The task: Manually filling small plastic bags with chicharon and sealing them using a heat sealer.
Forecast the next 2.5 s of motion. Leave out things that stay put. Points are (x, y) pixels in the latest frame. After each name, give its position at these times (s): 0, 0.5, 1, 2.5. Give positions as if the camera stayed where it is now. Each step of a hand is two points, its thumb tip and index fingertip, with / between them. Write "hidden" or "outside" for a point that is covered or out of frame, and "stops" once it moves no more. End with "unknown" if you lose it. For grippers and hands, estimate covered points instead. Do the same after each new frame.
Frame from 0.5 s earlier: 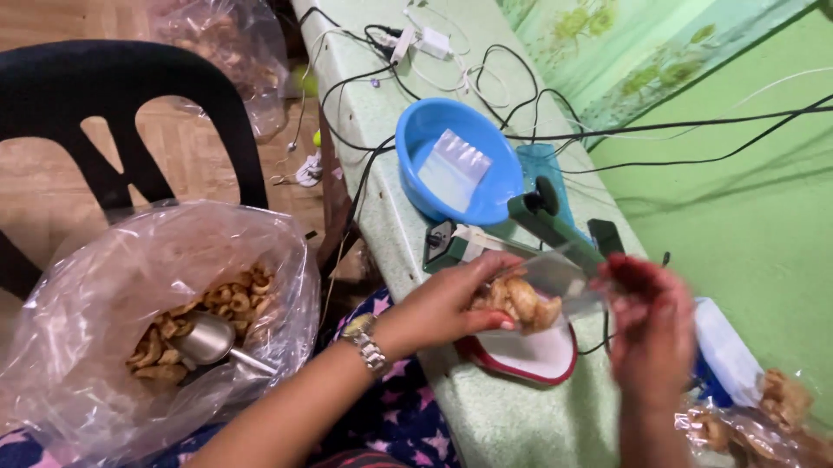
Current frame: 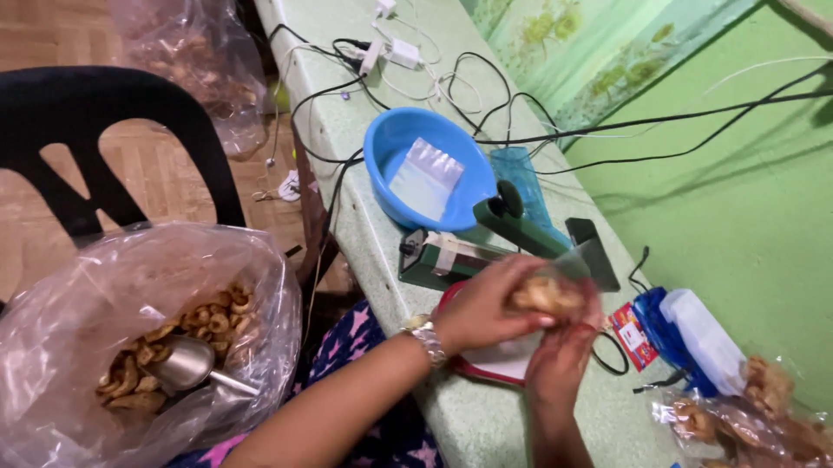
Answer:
small clear plastic bag of chicharon: (553, 291) (554, 305) (564, 304) (496, 311)
left hand: (553, 327)/(554, 269) (548, 290)/(565, 276) (574, 294)/(572, 289) (467, 243)/(468, 231)
right hand: (607, 329)/(584, 290) (568, 301)/(585, 288) (581, 298)/(590, 295) (524, 242)/(510, 237)

